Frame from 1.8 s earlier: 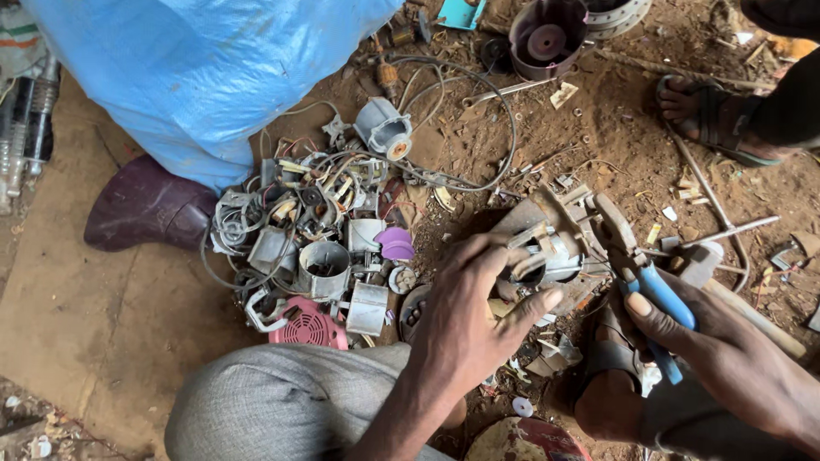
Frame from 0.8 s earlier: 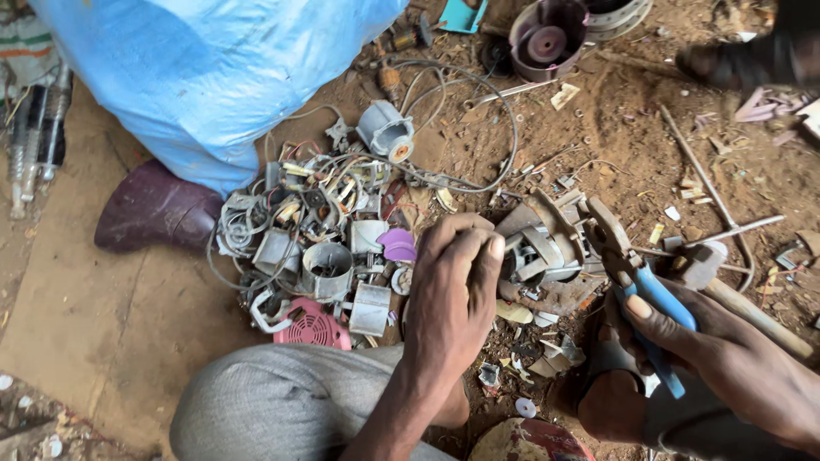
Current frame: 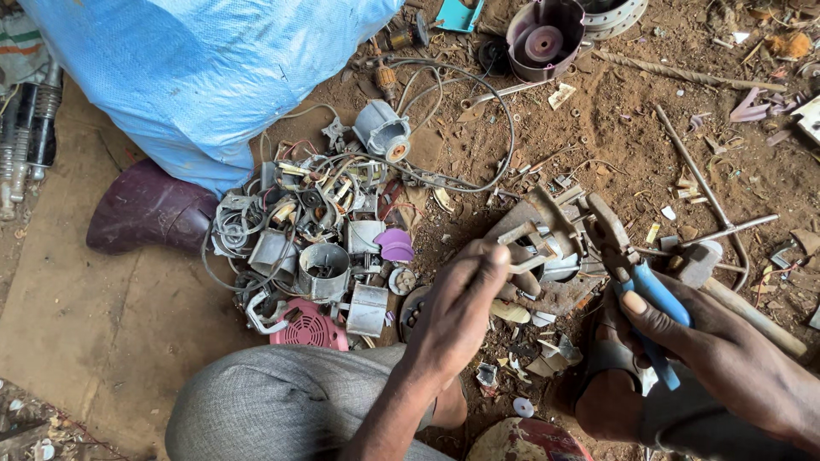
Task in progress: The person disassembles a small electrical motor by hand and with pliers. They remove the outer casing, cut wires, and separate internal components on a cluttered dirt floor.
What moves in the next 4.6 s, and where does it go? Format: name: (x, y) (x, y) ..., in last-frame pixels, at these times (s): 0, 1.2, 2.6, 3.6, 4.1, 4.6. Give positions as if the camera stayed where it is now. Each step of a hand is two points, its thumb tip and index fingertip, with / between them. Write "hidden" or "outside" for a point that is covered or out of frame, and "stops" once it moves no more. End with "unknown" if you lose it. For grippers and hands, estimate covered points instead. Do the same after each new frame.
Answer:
blue-handled pliers: (630, 271) (638, 266) (637, 280) (630, 272) (632, 272) (612, 294)
small electric motor with wires: (552, 256) (547, 263) (537, 265) stops
small U-shaped metal bracket: (523, 248) (523, 243) (525, 257) (515, 250) (399, 193) (279, 135)
large tarnished metal motor bracket: (560, 216) (560, 216) (560, 216) (560, 216) (560, 216) (510, 255)
left hand: (500, 254)/(524, 263) (510, 272)/(503, 259) (493, 238)/(480, 236) (498, 243)/(480, 240) (382, 210)/(357, 215) (546, 279)/(512, 229)
right hand: (634, 307)/(632, 295) (638, 302)/(643, 311) (642, 319)/(634, 317) (640, 308)/(633, 313) (636, 313)/(647, 331) (613, 330)/(638, 290)

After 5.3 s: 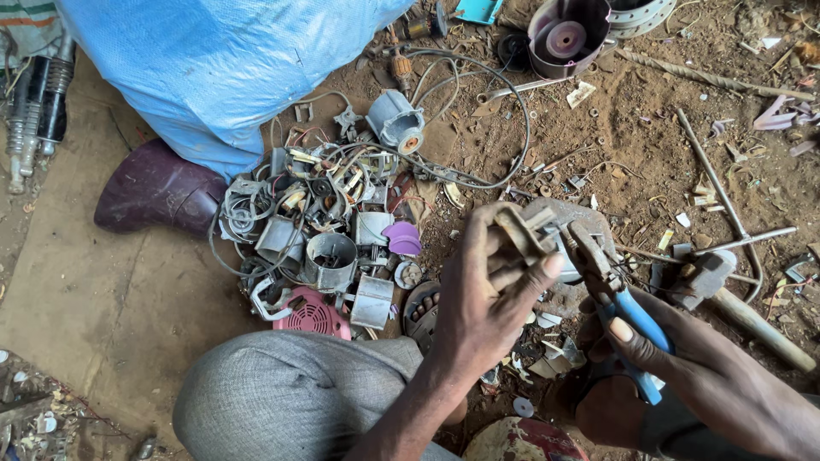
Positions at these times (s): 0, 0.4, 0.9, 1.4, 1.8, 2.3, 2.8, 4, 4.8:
blue-handled pliers: (615, 292) (621, 287) (616, 295) (615, 301) (651, 269) (652, 268) (623, 306) (717, 260) (700, 358)
small electric motor with wires: (564, 257) (564, 257) (564, 257) (564, 257) (564, 257) (564, 257) (564, 257) (549, 253) (587, 258)
large tarnished metal motor bracket: (523, 238) (522, 239) (520, 241) (534, 250) (507, 232) hidden hidden hidden hidden
left hand: (551, 256)/(513, 209) (556, 264)/(516, 203) (558, 266)/(517, 207) (566, 279)/(527, 210) (541, 254)/(502, 207) (417, 225)/(364, 164) (509, 259)/(513, 258) (512, 279)/(501, 234) (575, 270)/(575, 179)
right hand: (617, 333)/(618, 312) (616, 329)/(623, 307) (632, 343)/(644, 320) (622, 344)/(637, 311) (643, 305)/(652, 302) (651, 302)/(653, 299) (634, 348)/(650, 312) (719, 305)/(710, 276) (687, 373)/(690, 350)

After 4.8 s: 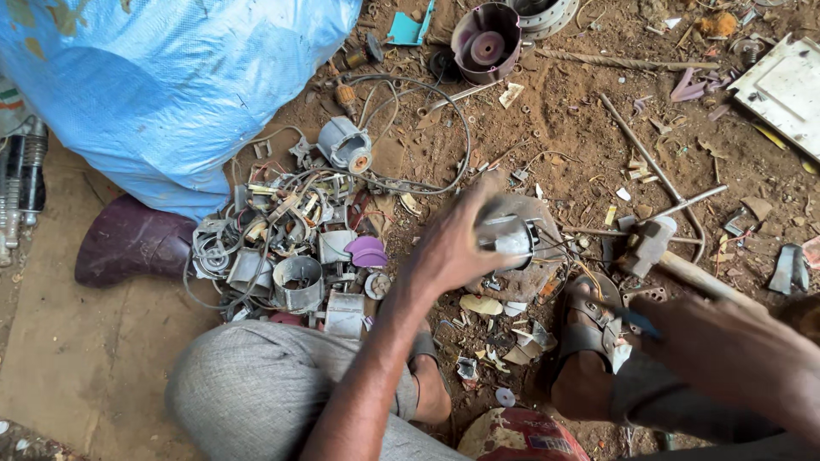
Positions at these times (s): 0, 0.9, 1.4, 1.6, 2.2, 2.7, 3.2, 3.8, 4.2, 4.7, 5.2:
blue-handled pliers: (637, 320) (591, 321) (604, 308) (602, 310) (586, 305) (555, 332) (555, 341) (556, 340) (562, 336) (563, 345) (549, 344)
small electric motor with wires: (505, 243) (504, 242) (470, 251) (470, 256) (479, 252) (471, 249) (461, 253) (474, 230) stops
left hand: (513, 256)/(494, 172) (476, 264)/(480, 215) (450, 273)/(452, 223) (460, 296)/(453, 225) (477, 290)/(472, 227) (479, 282)/(469, 213) (459, 291)/(471, 222) (465, 267)/(491, 219) (474, 270)/(491, 220) (474, 277)/(479, 210) (481, 277)/(481, 214)
right hand: (626, 336)/(629, 314) (633, 344)/(611, 329) (648, 338)/(627, 314) (640, 338)/(630, 318) (623, 329)/(619, 322) (574, 346)/(583, 355) (568, 340)/(573, 359) (561, 349)/(566, 369) (568, 346)/(572, 364) (569, 347)/(578, 360) (565, 356)/(576, 370)

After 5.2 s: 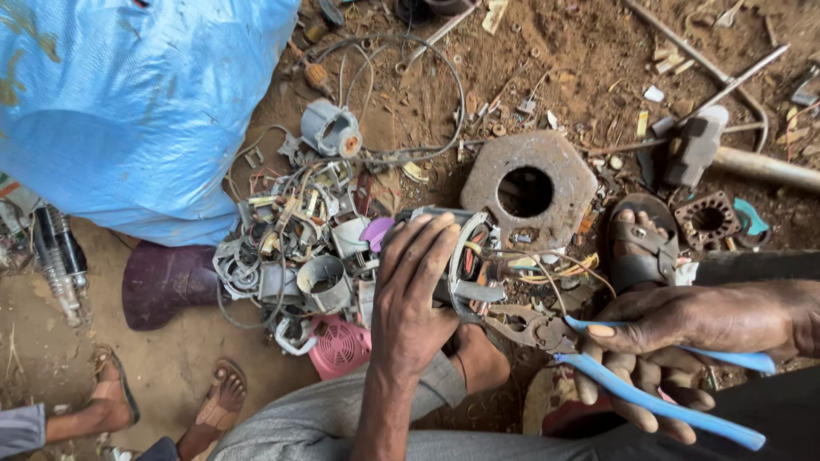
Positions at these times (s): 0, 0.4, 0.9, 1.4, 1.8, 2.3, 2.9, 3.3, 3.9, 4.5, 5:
blue-handled pliers: (573, 342) (569, 349) (552, 335) (556, 308) (570, 272) (570, 255) (557, 240) (581, 257) (616, 206) (698, 112) (659, 166)
small electric motor with wires: (448, 260) (449, 257) (458, 260) (448, 254) (454, 253) (489, 241) (494, 236) (501, 235) (493, 218) (511, 221) (511, 221)
left hand: (478, 288)/(454, 228) (473, 288)/(456, 226) (475, 288)/(461, 213) (471, 277)/(429, 210) (471, 278)/(427, 215) (484, 264)/(468, 211) (492, 262)/(470, 208) (486, 248)/(475, 208) (494, 246)/(476, 206) (508, 243)/(490, 205) (512, 243)/(485, 200)
right hand: (591, 360)/(610, 364) (584, 364)/(600, 386) (594, 377)/(587, 364) (600, 346)/(581, 294) (614, 344)/(614, 252) (648, 312)/(603, 225) (604, 281)/(592, 222) (618, 277)/(602, 234) (663, 251)/(661, 199) (681, 222)/(715, 176) (699, 253)/(734, 198)

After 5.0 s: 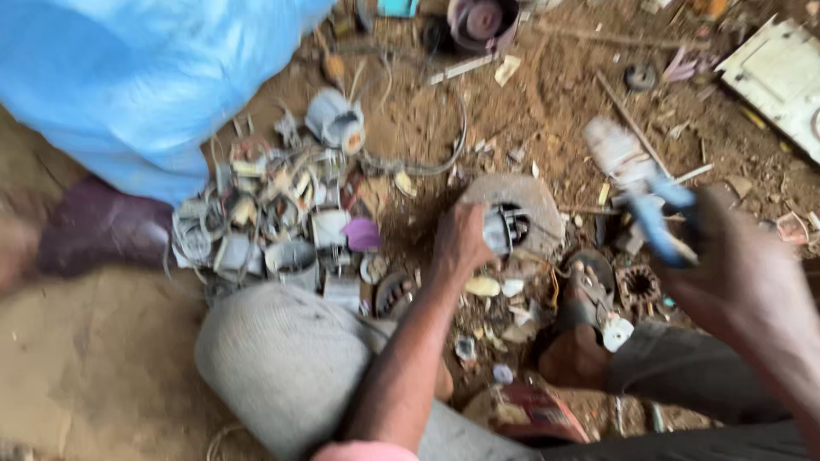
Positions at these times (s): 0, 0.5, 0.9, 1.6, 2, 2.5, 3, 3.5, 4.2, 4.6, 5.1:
blue-handled pliers: (647, 192) (651, 181) (624, 218) (731, 179) (627, 213) (583, 263) (561, 257) (537, 260) (540, 262) (531, 269) (554, 263)
right hand: (666, 263)/(697, 224) (665, 250)/(689, 211) (649, 266)/(659, 239) (692, 240)/(732, 219) (652, 272)/(666, 239) (621, 298)/(627, 283) (568, 298)/(575, 280) (555, 324)/(555, 305) (552, 328)/(546, 301) (531, 314)/(531, 282) (566, 295)/(564, 279)

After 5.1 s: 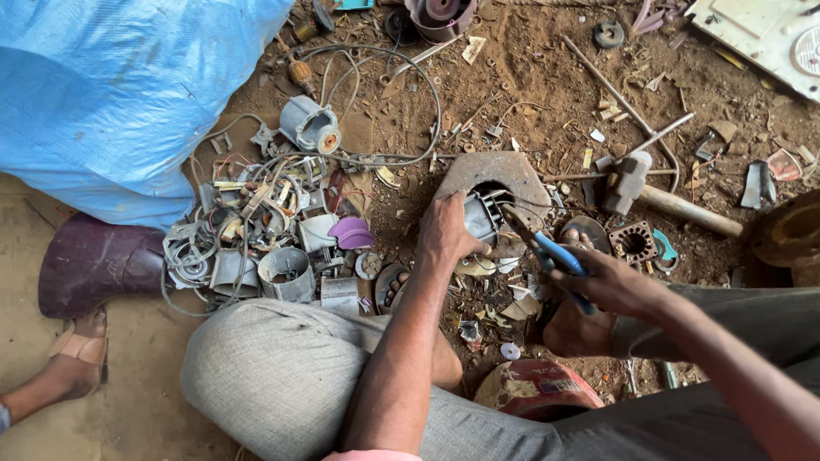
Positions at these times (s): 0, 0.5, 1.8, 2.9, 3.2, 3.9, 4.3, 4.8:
blue-handled pliers: (541, 245) (536, 247) (535, 269) (522, 263) (518, 261) (530, 261) stops
small electric motor with wires: (478, 218) (478, 218) (469, 225) (456, 228) (455, 228) stops
left hand: (488, 245)/(460, 194) (487, 245)/(460, 194) (483, 254)/(455, 200) (463, 252)/(459, 193) (443, 245)/(464, 197) (457, 248)/(463, 195) (452, 249)/(462, 197) (439, 241)/(463, 197)
right hand: (556, 276)/(554, 260) (550, 278)/(556, 276) (554, 295)/(551, 272) (551, 274)/(542, 270) (549, 264)/(533, 270) (560, 270)/(561, 263) (557, 269)/(560, 279) (567, 265)/(566, 263)

